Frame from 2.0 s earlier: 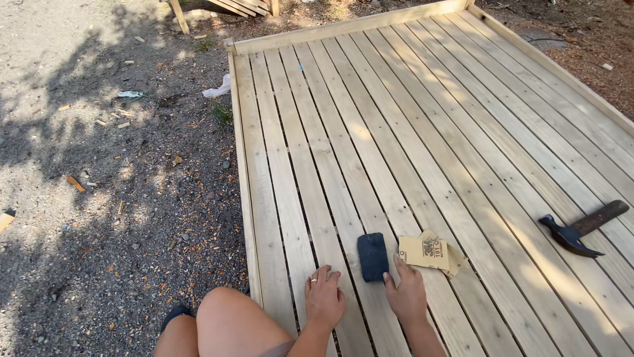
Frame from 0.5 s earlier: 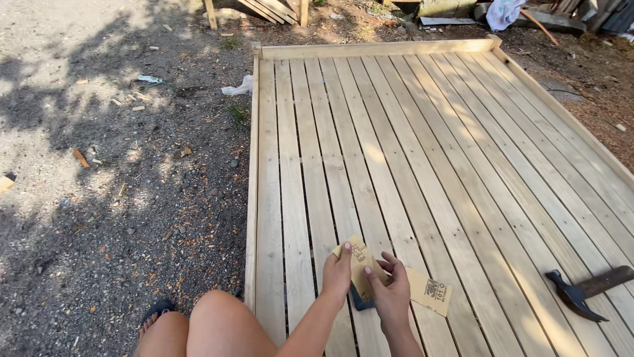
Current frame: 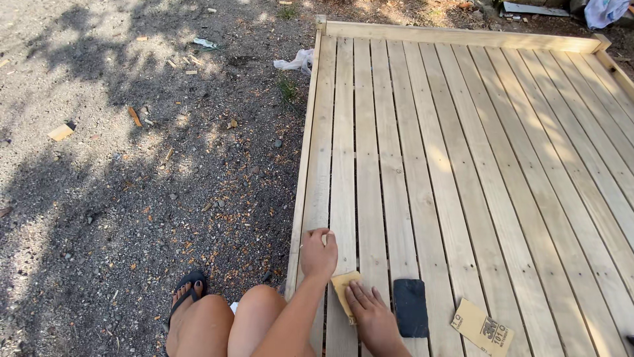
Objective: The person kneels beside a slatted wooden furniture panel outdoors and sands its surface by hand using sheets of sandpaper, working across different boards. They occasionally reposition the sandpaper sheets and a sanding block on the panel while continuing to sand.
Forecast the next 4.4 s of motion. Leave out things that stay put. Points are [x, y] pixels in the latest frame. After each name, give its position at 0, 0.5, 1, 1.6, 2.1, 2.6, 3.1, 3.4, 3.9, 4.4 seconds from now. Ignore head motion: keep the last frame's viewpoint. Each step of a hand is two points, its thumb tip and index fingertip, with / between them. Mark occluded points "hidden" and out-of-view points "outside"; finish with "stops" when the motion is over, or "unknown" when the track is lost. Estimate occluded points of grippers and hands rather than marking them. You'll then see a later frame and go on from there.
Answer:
worn tan-backed sandpaper sheet: [346, 294] [344, 172] [345, 307] [348, 185] [351, 182] [348, 334] [373, 163] [372, 258] [373, 178] [379, 325]
left hand: [331, 232]/[327, 231] [304, 224]/[293, 223] [305, 224]/[295, 225] [306, 227]/[295, 229] [307, 227]/[297, 230] [305, 227]/[296, 232] [305, 230]/[294, 232] [305, 231]/[291, 223] [350, 264]/[341, 236] [349, 261]/[341, 234]
right hand: [358, 307]/[349, 282] [333, 182]/[341, 165] [339, 321]/[338, 291] [341, 204]/[344, 182] [345, 195]/[347, 175] outside/[342, 323] [364, 174]/[369, 159] [365, 280]/[365, 253] [367, 191]/[369, 174] [374, 338]/[375, 310]

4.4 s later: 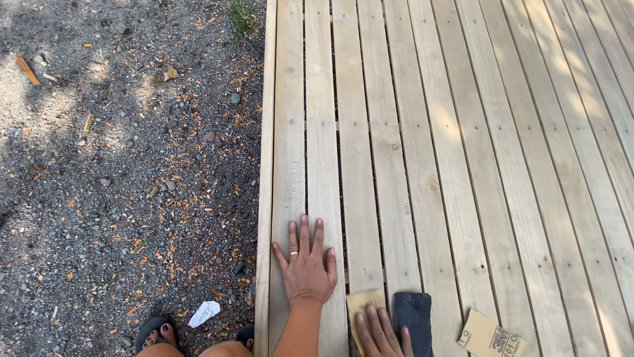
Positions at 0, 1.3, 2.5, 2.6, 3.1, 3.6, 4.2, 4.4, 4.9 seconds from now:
worn tan-backed sandpaper sheet: [365, 312] [390, 180] [392, 208] [399, 296] [387, 125] [394, 257] outside outside outside
tan sandpaper sheet with bold 3M print: [491, 337] [491, 337] [491, 337] [491, 337] [491, 337] [491, 337] [491, 337] [489, 343] [484, 314]
left hand: [329, 251]/[317, 220] [352, 263]/[344, 230] [346, 258]/[342, 228] [345, 257]/[342, 228] [348, 255]/[344, 226] [348, 250]/[343, 219] [406, 350]/[418, 314] [400, 350]/[410, 315] [389, 322]/[390, 289]
right hand: [360, 330]/[360, 297] [380, 202]/[384, 175] [385, 238]/[387, 209] [394, 331]/[393, 293] [378, 141]/[380, 120] [391, 286]/[389, 252] outside/[533, 344] [453, 346]/[482, 316] [462, 299]/[466, 281]

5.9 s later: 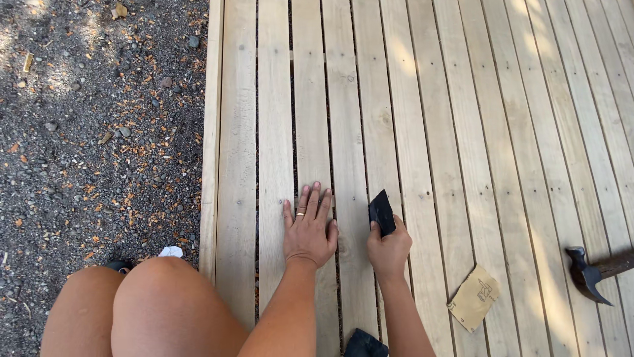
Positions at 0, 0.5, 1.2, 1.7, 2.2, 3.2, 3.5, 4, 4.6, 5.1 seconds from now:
tan sandpaper sheet with bold 3M print: [381, 213] [364, 239] [367, 283] [365, 309] [389, 209] [367, 227] [369, 237] [367, 220] [372, 241] [371, 223]
right hand: [376, 226]/[380, 226] [374, 242]/[369, 217] [373, 292]/[371, 266] [369, 309]/[371, 287] [385, 213]/[384, 212] [368, 240]/[366, 213] [369, 244]/[365, 215] [369, 236]/[366, 210] [372, 245]/[368, 220] [368, 228]/[367, 219]

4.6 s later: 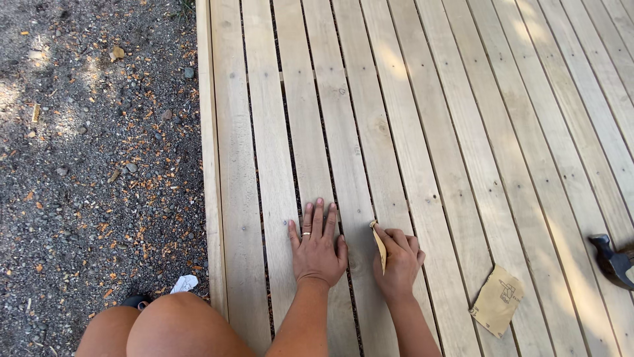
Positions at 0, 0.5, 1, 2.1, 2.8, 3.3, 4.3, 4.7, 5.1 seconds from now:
tan sandpaper sheet with bold 3M print: [379, 247] [377, 228] [364, 225] [359, 208] [353, 162] [341, 167] [370, 131] [359, 126] [346, 115]
left hand: [340, 239]/[330, 204] [340, 240]/[332, 204] [329, 213]/[314, 181] [319, 182]/[303, 150] [320, 188]/[304, 157] stops
right hand: [382, 250]/[375, 225] [376, 233]/[374, 223] [369, 222]/[367, 198] [367, 203]/[367, 185] [362, 175]/[357, 152] [358, 172]/[358, 154] [371, 143]/[374, 148] [359, 141]/[362, 138] [354, 137]/[352, 125]

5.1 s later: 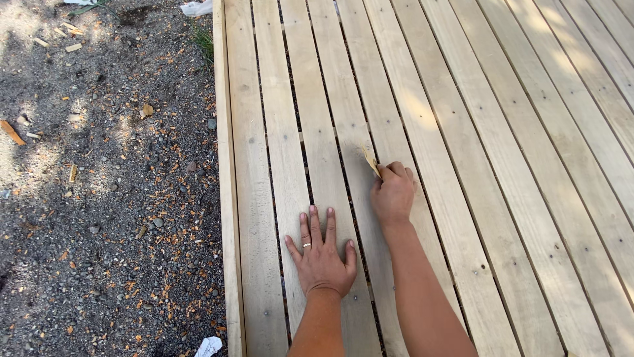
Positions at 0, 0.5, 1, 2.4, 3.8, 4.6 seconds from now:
tan sandpaper sheet with bold 3M print: [371, 162] [368, 176] [379, 185] [380, 183] [366, 150] [361, 130]
right hand: [381, 185]/[377, 172] [385, 190]/[380, 172] [391, 201]/[381, 183] [389, 205]/[381, 187] [382, 172]/[372, 153] [378, 153]/[366, 135]

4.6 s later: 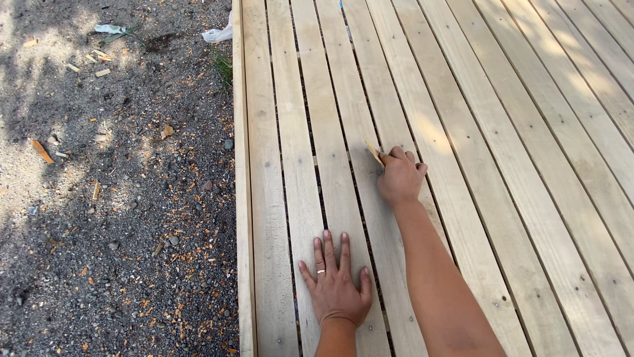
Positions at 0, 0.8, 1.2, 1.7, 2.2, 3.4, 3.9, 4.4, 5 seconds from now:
worn tan-backed sandpaper sheet: hidden outside outside outside outside [452, 356] [467, 349] outside outside
tan sandpaper sheet with bold 3M print: [374, 154] [401, 256] [408, 295] outside outside stops
left hand: [363, 266]/[342, 233] [359, 267]/[340, 233] [356, 258]/[335, 226] [371, 352]/[364, 312] outside/[360, 326] outside/[345, 318] outside/[356, 321] outside/[391, 317] outside/[375, 352]
right hand: [392, 174]/[380, 157] [413, 268]/[406, 244] [415, 285]/[409, 262] [501, 356]/[504, 344] outside outside/[457, 315] [439, 335]/[437, 300] outside outside

